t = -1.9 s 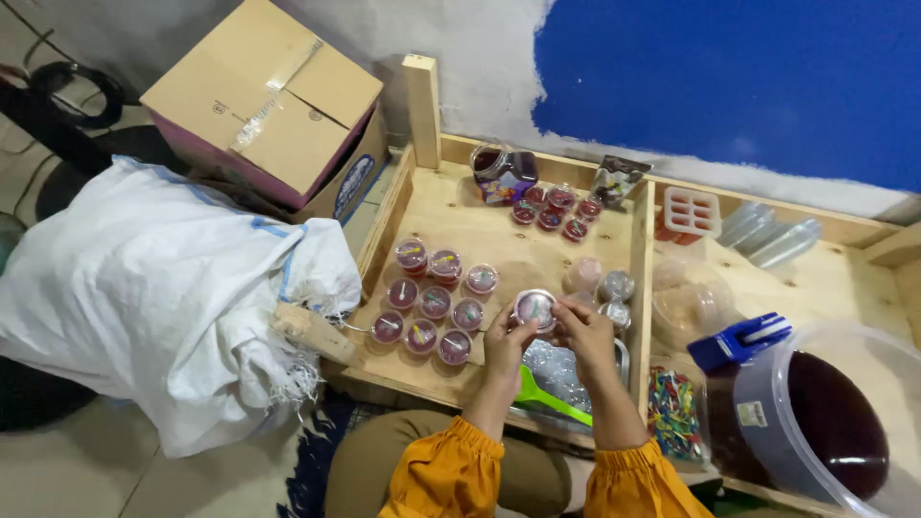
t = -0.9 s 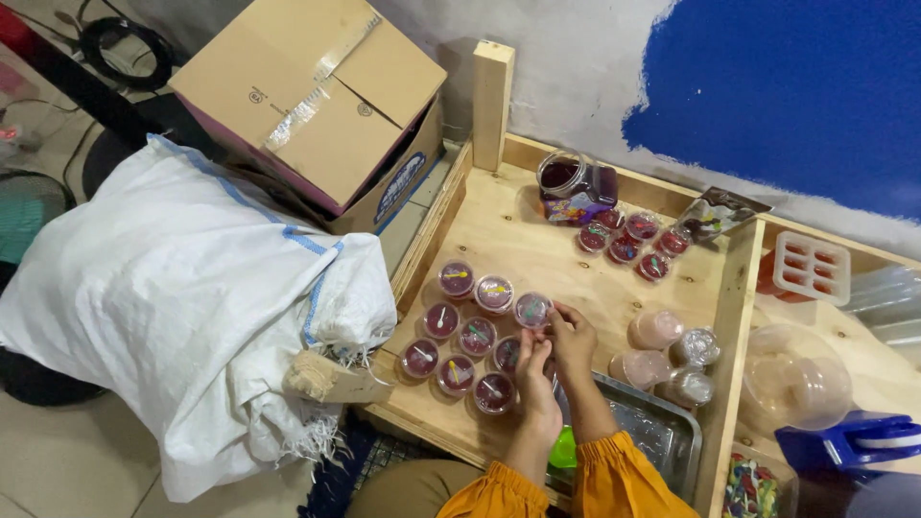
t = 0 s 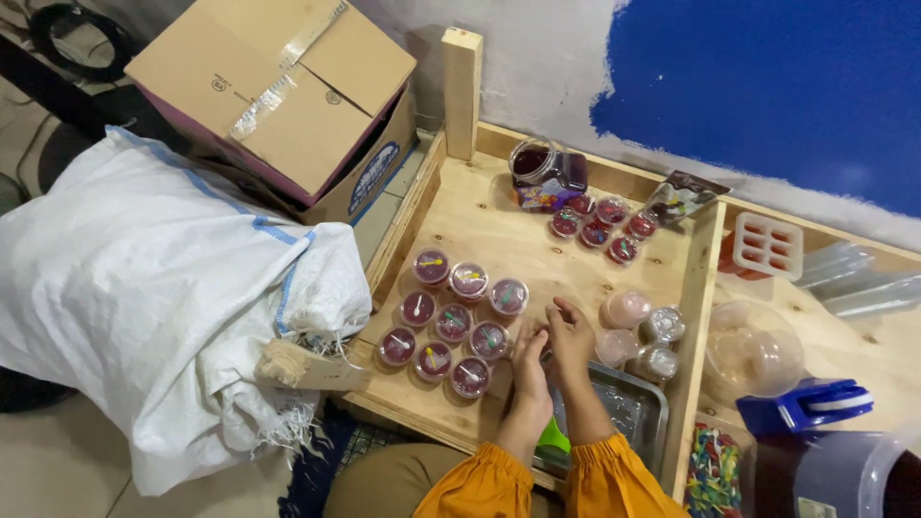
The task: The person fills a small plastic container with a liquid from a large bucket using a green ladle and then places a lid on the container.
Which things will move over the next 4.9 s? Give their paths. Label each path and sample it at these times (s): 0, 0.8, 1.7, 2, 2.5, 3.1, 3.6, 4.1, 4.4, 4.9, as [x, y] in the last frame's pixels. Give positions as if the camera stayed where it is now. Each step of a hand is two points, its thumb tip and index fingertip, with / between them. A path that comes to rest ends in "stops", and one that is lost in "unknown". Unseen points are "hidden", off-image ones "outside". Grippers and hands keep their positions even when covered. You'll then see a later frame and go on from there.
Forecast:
small clear plastic cup: [614, 348] [612, 347] [592, 421] [589, 427] [592, 424] [606, 436] [624, 444] stops
green plastic ladle: [558, 440] [558, 440] [558, 440] [574, 435] [576, 435] outside outside [867, 502] outside [899, 480]
left hand: [549, 325]/[526, 314] [635, 388]/[611, 336] [600, 438]/[572, 408] [609, 462]/[575, 402] [608, 465]/[586, 405] [618, 474]/[601, 416] [631, 480]/[617, 418] [630, 480]/[625, 422] stops
right hand: [548, 310]/[556, 299] [595, 356]/[622, 341] [616, 479]/[607, 442] [606, 451]/[605, 428] [606, 471]/[600, 440] outside outside outside/[881, 514] outside outside

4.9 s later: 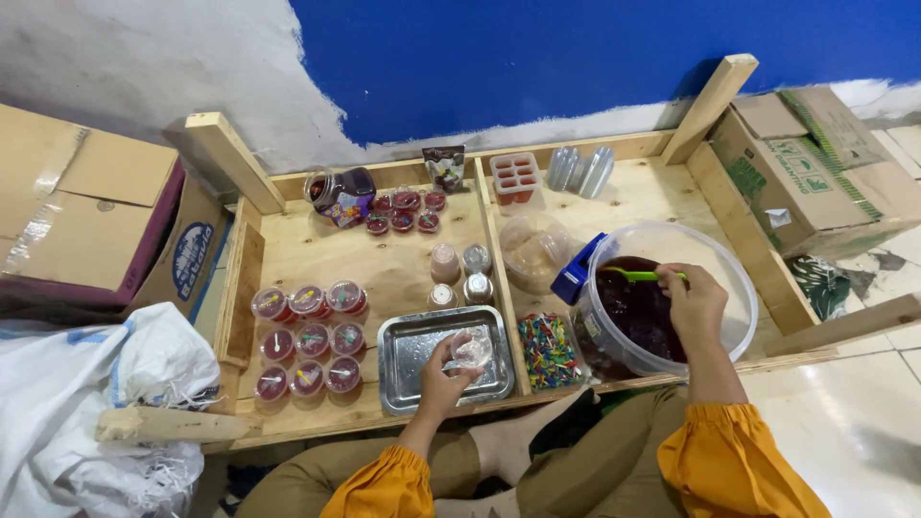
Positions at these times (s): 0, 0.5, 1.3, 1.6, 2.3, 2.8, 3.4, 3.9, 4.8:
green plastic ladle: [639, 275] [644, 305] [639, 272] [646, 302] [635, 281] [649, 299] [644, 282] [646, 317] [649, 298]
right hand: [665, 271]/[665, 269] [629, 309]/[635, 300] [656, 271]/[656, 264] [640, 305]/[639, 298] [647, 273]/[651, 269] [644, 299]/[651, 301] [648, 268]/[652, 268] [637, 288]/[645, 301] [635, 295]/[646, 304]

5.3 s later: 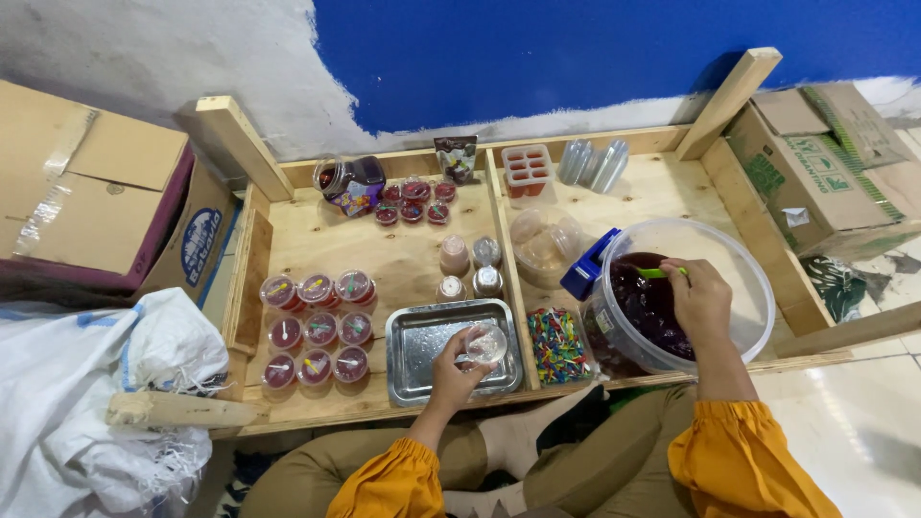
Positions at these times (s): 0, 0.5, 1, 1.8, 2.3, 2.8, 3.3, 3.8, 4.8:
green plastic ladle: [651, 273] [661, 315] [662, 278] [654, 283] [655, 300] [662, 298] [692, 293] [720, 289] [587, 302]
right hand: [665, 262]/[666, 261] [647, 287]/[654, 302] [670, 267]/[673, 264] [677, 266]/[669, 267] [640, 299]/[642, 301] [695, 258]/[676, 277] [760, 257]/[732, 273] [818, 268]/[778, 281] [669, 271]/[637, 293]

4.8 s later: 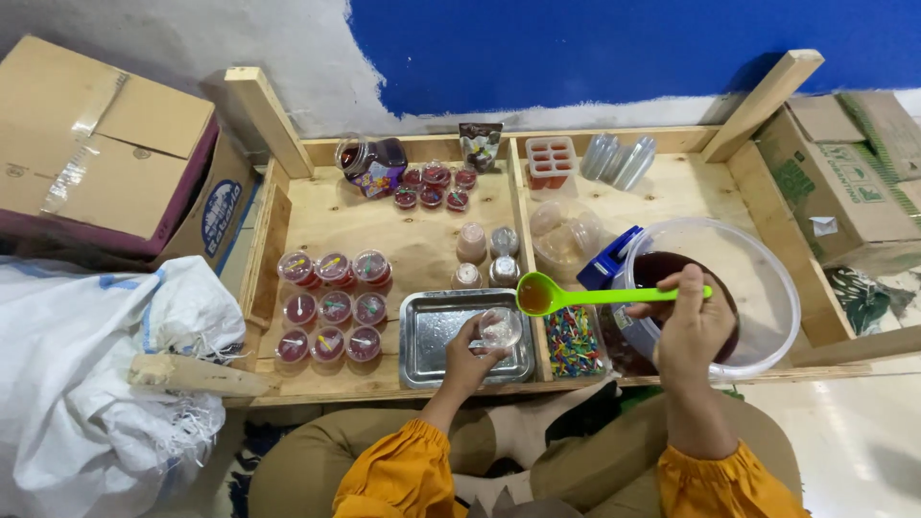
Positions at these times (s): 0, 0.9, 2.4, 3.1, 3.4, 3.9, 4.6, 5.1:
green plastic ladle: [612, 296] [547, 299] [707, 286] [748, 299] [770, 287] [668, 284] [554, 304] [544, 300]
right hand: [700, 269]/[665, 290] [601, 292]/[582, 297] [749, 260]/[735, 274] [852, 280]/[803, 290] [904, 284]/[850, 291] [782, 265]/[733, 280] [624, 284]/[598, 299] [608, 291]/[582, 301]

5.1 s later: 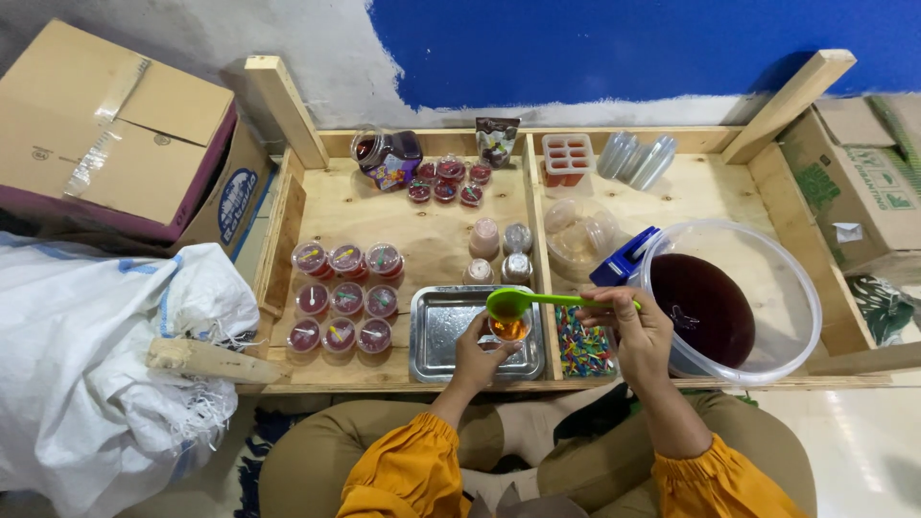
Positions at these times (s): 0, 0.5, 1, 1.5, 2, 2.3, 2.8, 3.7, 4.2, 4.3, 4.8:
green plastic ladle: [561, 299] [581, 288] [787, 265] [733, 285] [748, 294] [772, 295] [757, 286] [576, 304] [559, 301] stops
right hand: [627, 292]/[600, 302] [672, 282]/[637, 291] [899, 292]/[854, 283] [787, 264]/[763, 275] [844, 285]/[798, 288] [886, 289]/[833, 293] [897, 287]/[831, 292] [654, 279]/[623, 298] [622, 297]/[597, 303] [624, 299]/[596, 304] [633, 298]/[606, 314]

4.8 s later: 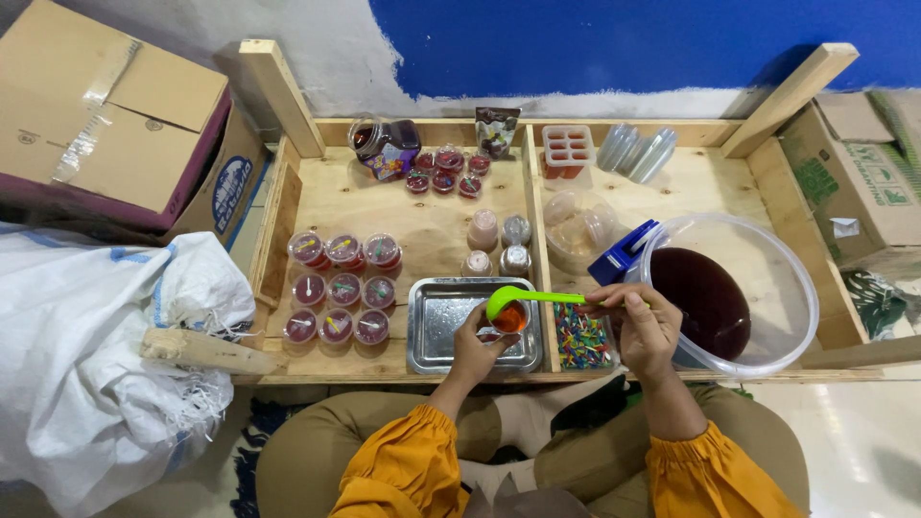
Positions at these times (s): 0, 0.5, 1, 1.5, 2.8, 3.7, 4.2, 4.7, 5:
small clear plastic cup: [508, 315] [492, 305] [489, 304] [487, 309] [485, 317] stops
green plastic ladle: [558, 298] [590, 279] [519, 320] [482, 352] stops
small clear plastic lid: hidden hidden hidden hidden hidden [571, 228] [556, 231] [480, 298] [483, 310]
left hand: [521, 337]/[496, 300] [503, 319]/[475, 291] [507, 323]/[476, 294] [501, 327]/[475, 299] [478, 317]/[453, 288] [556, 241]/[558, 234] [546, 245]/[548, 224] [468, 309]/[458, 296] [469, 317]/[462, 308]
right hand: [636, 290]/[609, 307] [664, 278]/[636, 285] [531, 297]/[530, 303] [514, 292]/[504, 296] [504, 283]/[507, 280] [557, 248]/[555, 237] [565, 233]/[573, 218] [494, 305]/[497, 290] [497, 313]/[501, 300]

